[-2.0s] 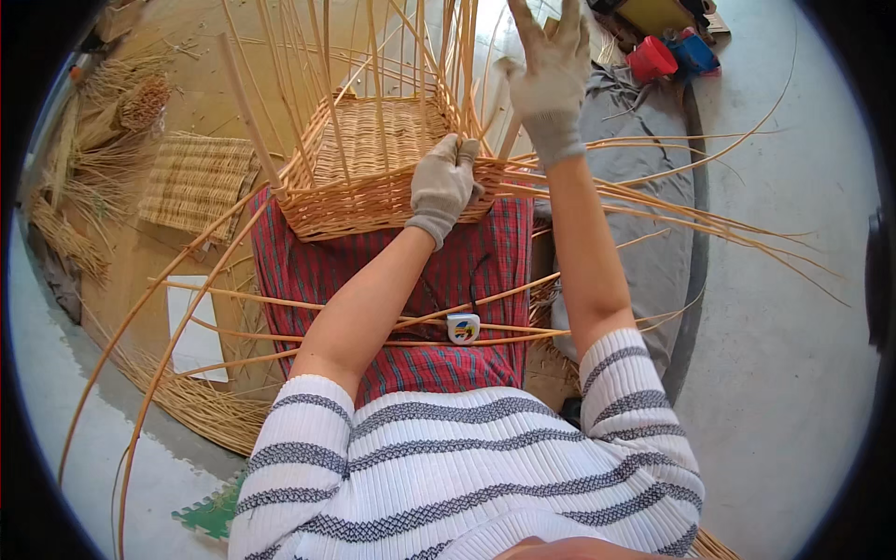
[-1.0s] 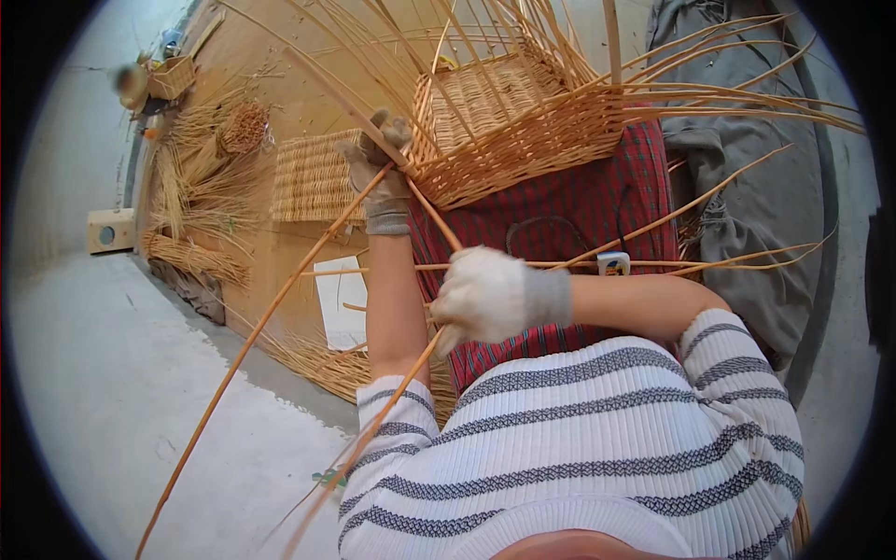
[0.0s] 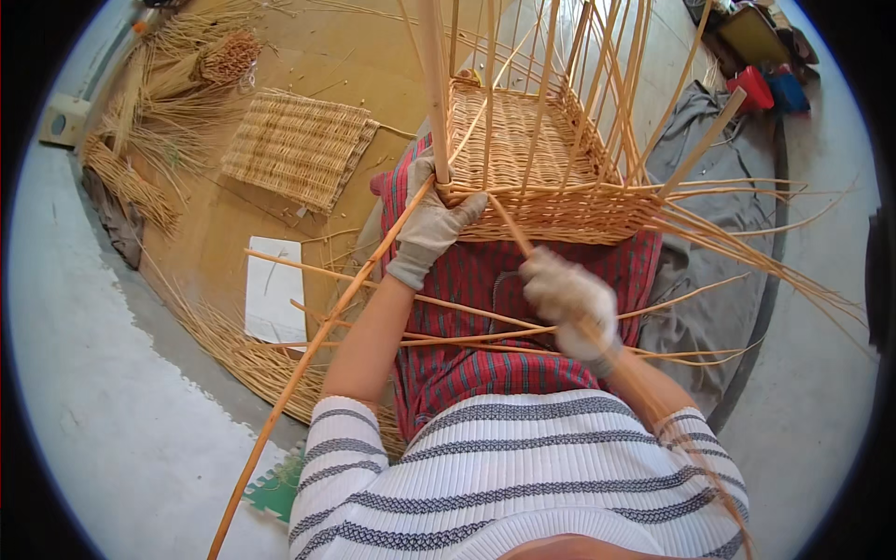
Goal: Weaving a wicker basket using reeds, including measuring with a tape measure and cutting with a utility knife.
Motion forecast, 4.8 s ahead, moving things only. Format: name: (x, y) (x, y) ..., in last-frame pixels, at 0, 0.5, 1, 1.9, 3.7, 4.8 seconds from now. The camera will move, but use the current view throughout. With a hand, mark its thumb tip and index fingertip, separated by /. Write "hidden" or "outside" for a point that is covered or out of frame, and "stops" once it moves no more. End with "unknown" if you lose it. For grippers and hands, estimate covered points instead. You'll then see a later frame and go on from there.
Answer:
wicker basket: (539, 165) (538, 174) (533, 170) (566, 178) (548, 172) (543, 174)
long weaving reed: (602, 343) (494, 42) (718, 134) (797, 271) (789, 272) hidden
left hand: (481, 197)/(447, 174) (470, 176)/(439, 172) (506, 225)/(505, 202) (524, 133)/(507, 114) (622, 215)/(629, 218) (452, 198)/(415, 197)
right hand: (580, 234)/(570, 220) (470, 47)/(489, 1) (620, 186)/(642, 153) (657, 190)/(648, 186) (751, 225)/(727, 210) (431, 24)/(429, 28)

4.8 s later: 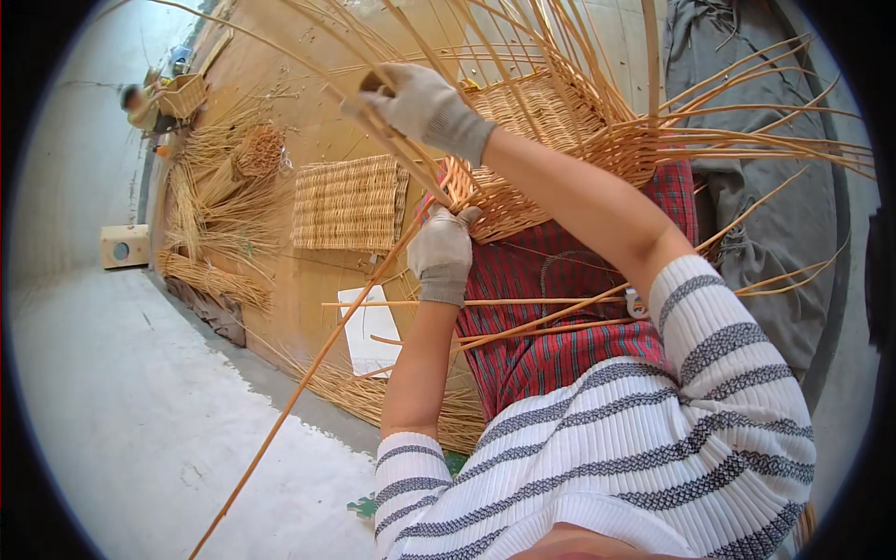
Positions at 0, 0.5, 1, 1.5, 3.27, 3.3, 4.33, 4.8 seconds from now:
wicker basket: (546, 154) (543, 150) (544, 158) (537, 147) (535, 155) (530, 153) (525, 165) (547, 158)
long weaving reed: (315, 70) (294, 98) (548, 171) (663, 72) (763, 117) (749, 88) (736, 119) (621, 146)
left hand: (472, 209)/(443, 219) (453, 215)/(436, 224) (456, 219)/(438, 223) (499, 177)/(495, 176) (606, 117)/(601, 114) (616, 118)/(613, 118) (630, 164)/(638, 111) (527, 135)/(532, 126)
right hand: (363, 89)/(370, 88) (305, 141)/(296, 115) (535, 158)/(519, 182) (575, 122)/(575, 110) (693, 91)/(702, 79) (685, 82)/(694, 69) (711, 93)/(713, 62) (634, 112)/(633, 98)

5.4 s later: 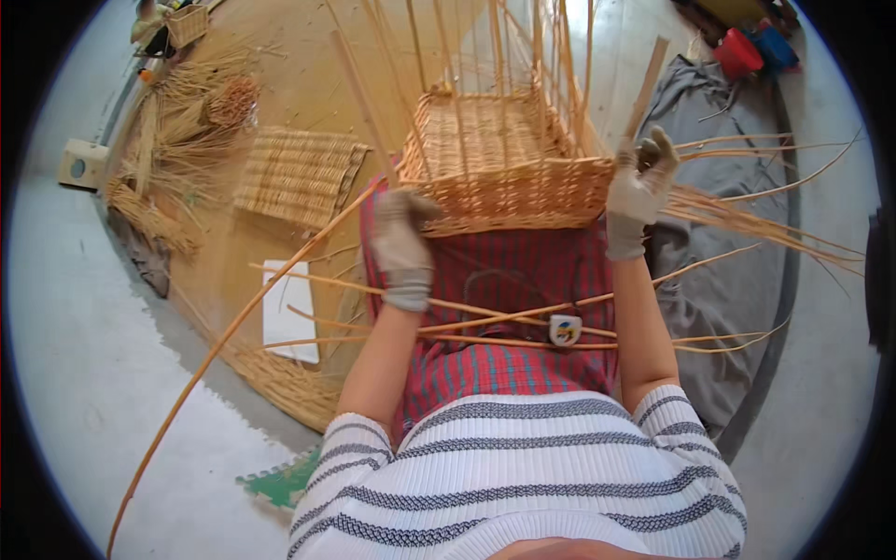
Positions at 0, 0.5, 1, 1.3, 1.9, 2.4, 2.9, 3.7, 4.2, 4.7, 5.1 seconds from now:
long weaving reed: (217, 350) (315, 371) (315, 393) (414, 229) (526, 166) (410, 122) (406, 14) (678, 137) (476, 78) (700, 135) (717, 186)
left hand: (398, 191)/(420, 193) (316, 171)/(360, 152) (339, 157)/(391, 165) (330, 144)/(380, 169) (435, 190)/(411, 173) (438, 184)/(418, 176) (435, 180)/(417, 179) (473, 154)/(465, 160) (466, 148)/(473, 161) (499, 131)/(455, 110) (528, 138)/(516, 124)
right hand: (609, 139)/(623, 129) (352, 328)/(345, 301) (355, 323)/(365, 307) (397, 286)/(395, 272) (507, 167)/(515, 159) (422, 126)/(404, 104) (425, 21)/outside (563, 162)/(561, 153) (470, 71)/(458, 37) (606, 152)/(592, 144) (644, 161)/(650, 157)

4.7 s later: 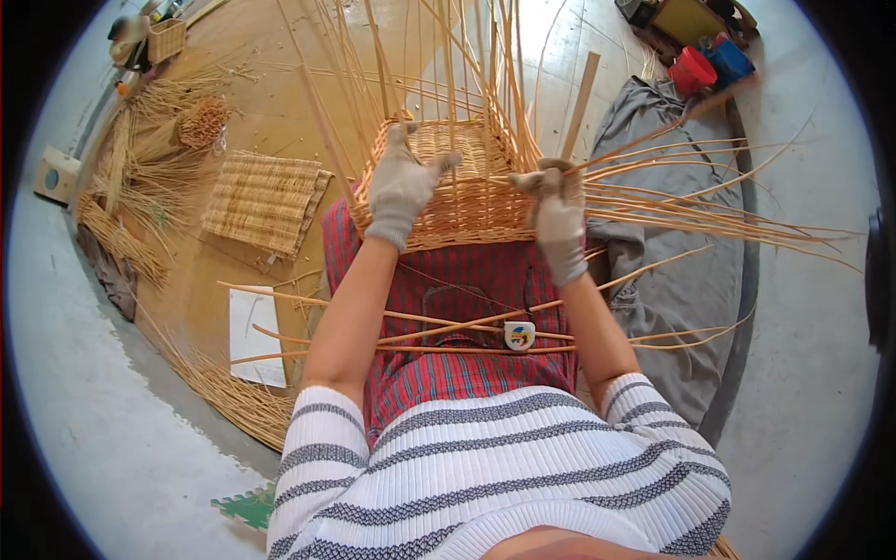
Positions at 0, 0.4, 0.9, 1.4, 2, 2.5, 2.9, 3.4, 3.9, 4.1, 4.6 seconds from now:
blue and white tape measure: (519, 336) (519, 336) (519, 336) (502, 325) (506, 283) (650, 49) (633, 45) (627, 32) (610, 30) (612, 26) (586, 169)
long weaving reed: (637, 143) (656, 192) (660, 207) hidden hidden hidden hidden hidden hidden hidden hidden
left hand: (455, 154)/(414, 135) (482, 159)/(471, 147) (504, 169)/(496, 180) (478, 312)/(480, 308) (501, 299)/(499, 295) (283, 5)/(287, 1) outside (315, 13)/(330, 9) unknown
right hand: (554, 168)/(540, 162) (592, 175)/(597, 171) (603, 192)/(611, 175) (504, 347)/(507, 335) (489, 299)/(503, 265) (641, 41)/(641, 54) (618, 45)/(622, 55) (612, 29)/(614, 24) (606, 28)/(602, 23) (604, 24)/(594, 15) (572, 127)/(557, 136)

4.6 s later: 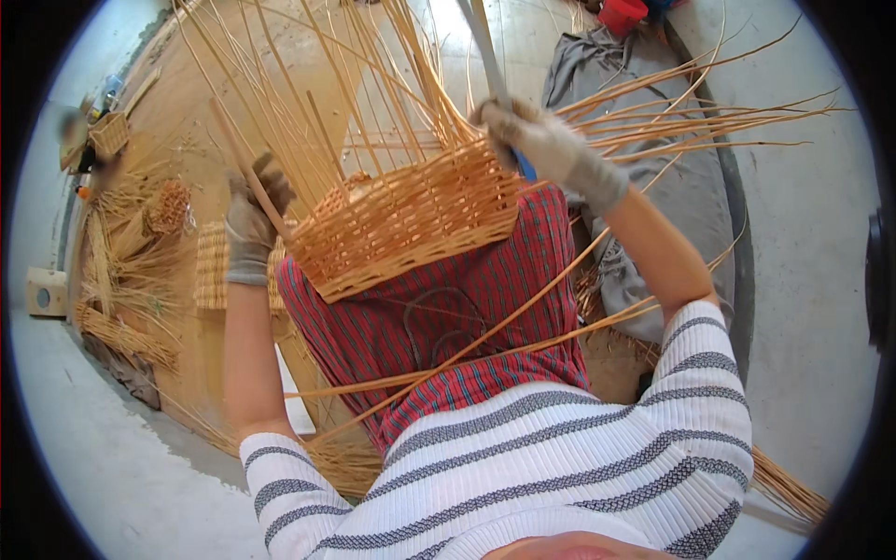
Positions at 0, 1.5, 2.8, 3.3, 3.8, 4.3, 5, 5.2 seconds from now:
wicker basket: (399, 224) (412, 210) (401, 208) (409, 229) (411, 229) (411, 229) (411, 229) (406, 220)
blue and white tape measure: (521, 157) (474, 333) (474, 333) (474, 333) (426, 320) (444, 318) (578, 87) (523, 27)
left hand: (223, 170)/(267, 156) (289, 216)/(291, 243) (295, 258)/(286, 294) (270, 247)/(290, 234) (326, 300)/(315, 286) (400, 328)/(395, 317) (219, 209)/(227, 208) (208, 135)/(216, 124)
right hand: (491, 121)/(481, 134) (466, 100)/(490, 122) (479, 117)/(499, 148) (466, 112)/(469, 104) (431, 327)/(421, 317) (440, 335)/(436, 318) (529, 108)/(561, 103) (507, 21)/(519, 22)

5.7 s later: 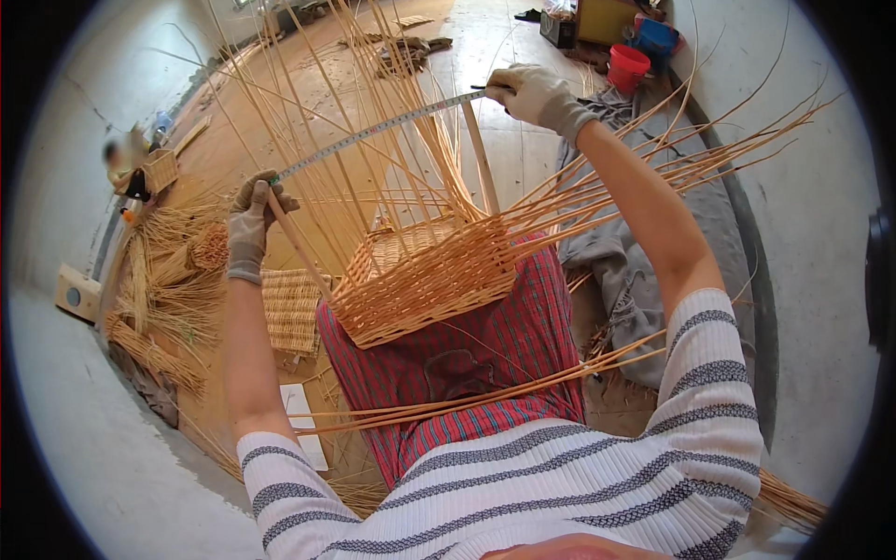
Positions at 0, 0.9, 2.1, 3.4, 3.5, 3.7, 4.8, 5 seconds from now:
wicker basket: (423, 277) (419, 278) (410, 206) (428, 242) (433, 242) (432, 255) (442, 245) (441, 253)
blue and white tape measure: (498, 92) (494, 162) (527, 318) (607, 296) (615, 292) (621, 279) (547, 174) (549, 175)
left hand: (262, 181)/(273, 175) (290, 221)/(302, 220) (392, 269)/(375, 230) (500, 360)/(485, 289) (459, 342)/(437, 287) (269, 327)/(260, 320) (310, 264)/(317, 267) (308, 275)/(315, 276)
right hand: (487, 90)/(491, 85) (459, 141)/(467, 149) (520, 279)/(513, 288) (623, 245)/(598, 249) (640, 247)/(613, 250) (632, 241)/(616, 250) (542, 147)/(531, 163) (543, 151)/(532, 166)

